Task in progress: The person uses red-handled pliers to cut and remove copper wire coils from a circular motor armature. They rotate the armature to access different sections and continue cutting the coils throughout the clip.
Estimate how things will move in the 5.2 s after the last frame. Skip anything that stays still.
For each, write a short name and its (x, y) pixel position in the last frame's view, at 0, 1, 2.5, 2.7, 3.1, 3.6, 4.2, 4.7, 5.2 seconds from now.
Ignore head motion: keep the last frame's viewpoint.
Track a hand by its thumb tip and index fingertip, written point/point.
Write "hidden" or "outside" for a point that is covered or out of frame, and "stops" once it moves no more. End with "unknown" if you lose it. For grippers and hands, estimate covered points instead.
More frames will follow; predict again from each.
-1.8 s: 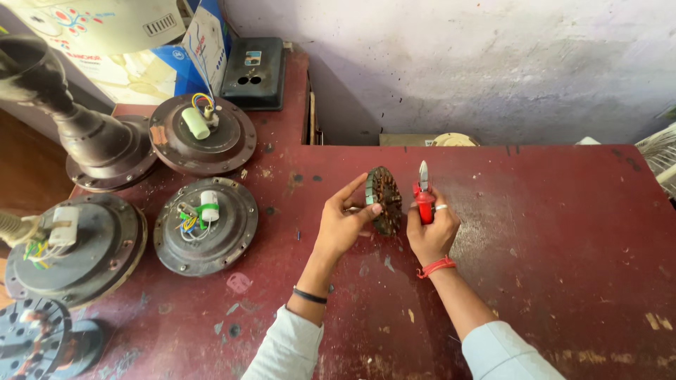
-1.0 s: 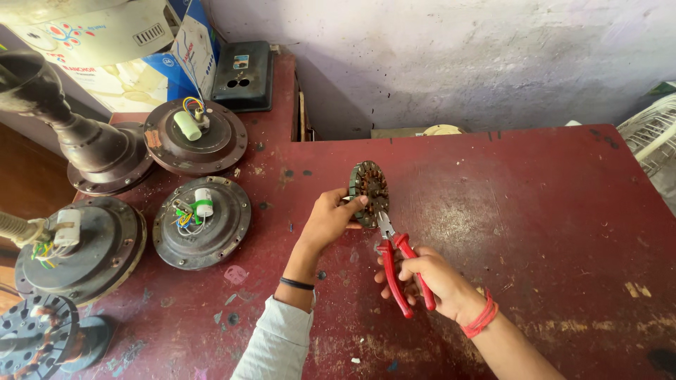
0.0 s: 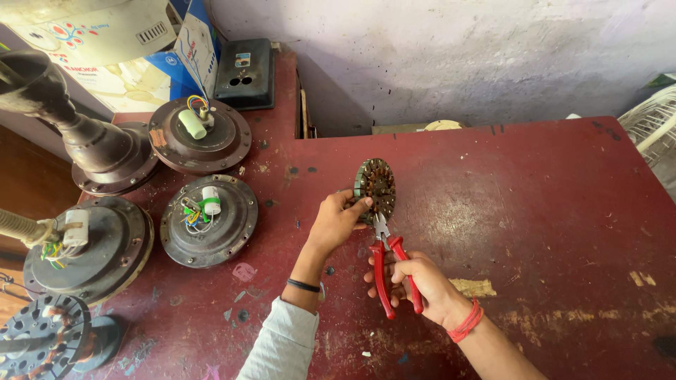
red-handled cutting pliers: (391, 260) (400, 258) (381, 251) (381, 250) (383, 246) stops
left hand: (370, 198)/(370, 205) (371, 202)/(373, 199) (359, 189)/(361, 196) (359, 187)/(362, 193) stops
right hand: (398, 276)/(376, 263) (390, 259)/(383, 261) (381, 269)/(359, 261) (384, 271)/(360, 262) (389, 267)/(362, 255) (392, 265)/(363, 257) stops

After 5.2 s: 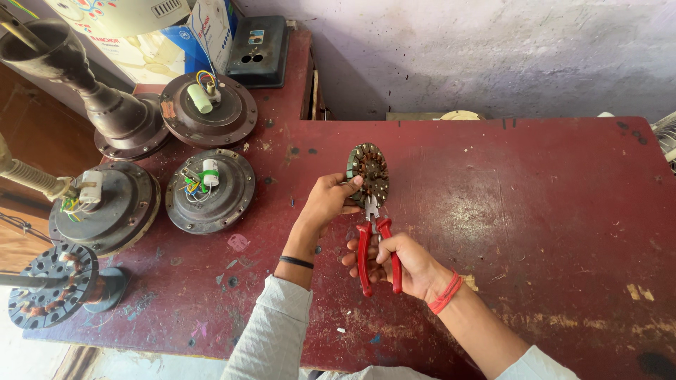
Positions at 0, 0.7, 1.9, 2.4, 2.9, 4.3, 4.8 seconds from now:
right hand: (382, 256)/(353, 247) (379, 257)/(353, 247) (363, 254)/(354, 250) (379, 255)/(351, 247) (382, 254)/(353, 244) (363, 228)/(362, 253) (357, 260)/(345, 251)

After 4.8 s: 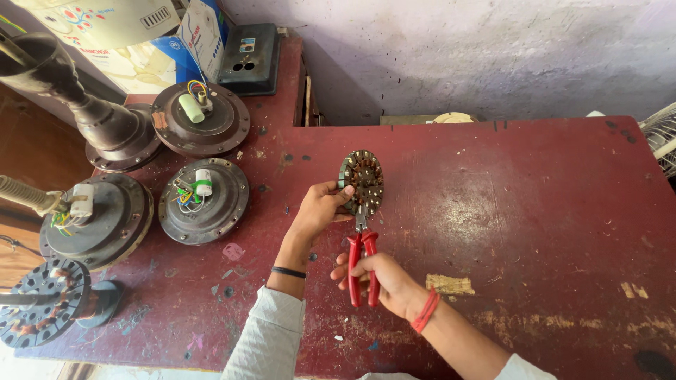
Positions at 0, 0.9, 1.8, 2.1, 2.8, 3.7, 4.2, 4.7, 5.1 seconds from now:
red-handled cutting pliers: (363, 250) (367, 246) (420, 246) (457, 227) (433, 241) (377, 250) (376, 247) (373, 247) (371, 245)
left hand: (350, 186)/(355, 191) (351, 186)/(356, 191) (357, 191)/(356, 190) (366, 214)/(354, 197) (363, 206)/(353, 190) (355, 200)/(357, 194) stops
right hand: (353, 270)/(341, 261) (366, 268)/(347, 252) (411, 265)/(411, 262) (456, 251)/(468, 245) (434, 264)/(429, 251) (384, 275)/(363, 257) (384, 273)/(363, 253) (375, 268)/(358, 255) (361, 244)/(354, 262)

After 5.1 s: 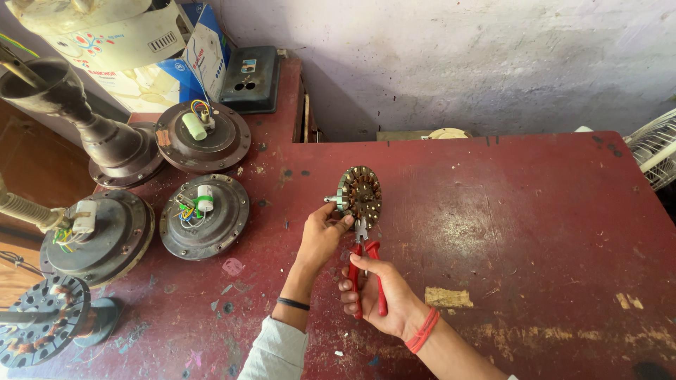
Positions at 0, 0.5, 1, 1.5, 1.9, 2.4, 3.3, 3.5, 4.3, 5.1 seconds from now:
red-handled cutting pliers: (365, 256) (364, 260) (365, 264) (364, 261) (367, 261) (369, 264) (369, 264) (367, 262) (370, 263) (382, 261)
right hand: (355, 255)/(349, 273) (348, 270)/(353, 280) (364, 286)/(345, 270) (349, 267)/(344, 277) (350, 269)/(357, 280) (364, 286)/(348, 274) (363, 284)/(350, 275) (350, 268)/(353, 282) (369, 284)/(352, 278) (369, 280)/(376, 275)

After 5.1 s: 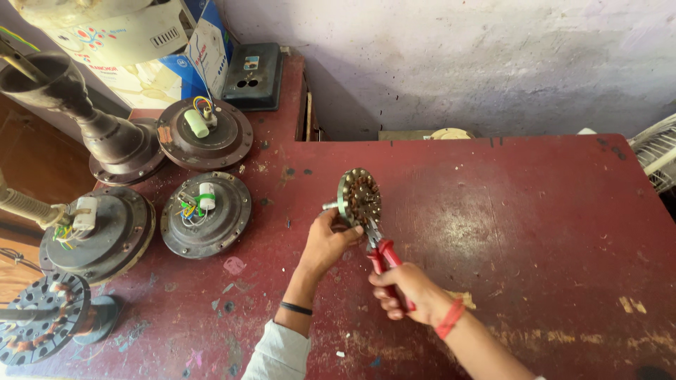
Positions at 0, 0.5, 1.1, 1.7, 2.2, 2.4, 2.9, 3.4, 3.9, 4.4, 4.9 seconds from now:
small motor armature with copper coils: (359, 201) (344, 202) (347, 194) (348, 196) (351, 198) (343, 195) (349, 197) (349, 199) (345, 198) (348, 201) (350, 203)
left hand: (358, 224)/(357, 216) (338, 210)/(344, 208) (341, 200)/(349, 202) (343, 202)/(351, 204) (346, 204)/(355, 207) (338, 202)/(347, 204) (344, 204)/(353, 207) (346, 205)/(354, 207) (339, 205)/(348, 207) (341, 207)/(351, 209) (345, 210)/(352, 212)
right hand: (371, 279)/(378, 274) (376, 285)/(381, 289) (373, 272)/(369, 271) (374, 273)/(371, 273) (361, 280)/(377, 282) (381, 278)/(387, 274) (392, 279)/(380, 270) (364, 275)/(372, 269) (376, 282)/(371, 278) (381, 278)/(375, 274) (386, 281)/(371, 274)

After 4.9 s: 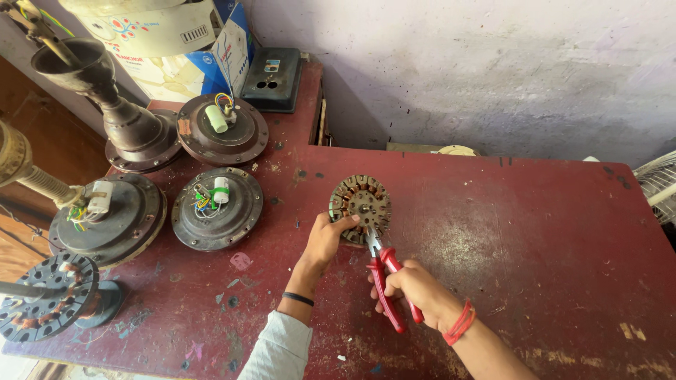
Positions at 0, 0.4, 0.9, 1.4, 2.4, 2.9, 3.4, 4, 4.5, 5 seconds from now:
small motor armature with copper coils: (360, 209) (335, 213) (353, 222) (365, 216) (363, 213) (362, 212) (368, 219) stops
red-handled cutting pliers: (386, 270) (382, 257) (426, 269) (435, 262) (455, 273) (455, 273) (455, 273) (421, 279) (403, 284) (403, 276)
left hand: (355, 215)/(361, 218) (325, 222)/(333, 216) (344, 230)/(349, 226) (366, 237)/(364, 234) (357, 216)/(363, 223) (360, 221)/(363, 227) (360, 225)/(361, 229) stops
right hand: (390, 288)/(376, 281) (389, 276)/(366, 266) (426, 290)/(409, 274) (435, 281)/(449, 254) (376, 235)/(376, 229) (376, 231)/(379, 228) (401, 253)/(403, 241) (423, 282)/(411, 272) (415, 297)/(391, 274) (421, 289)/(393, 271)

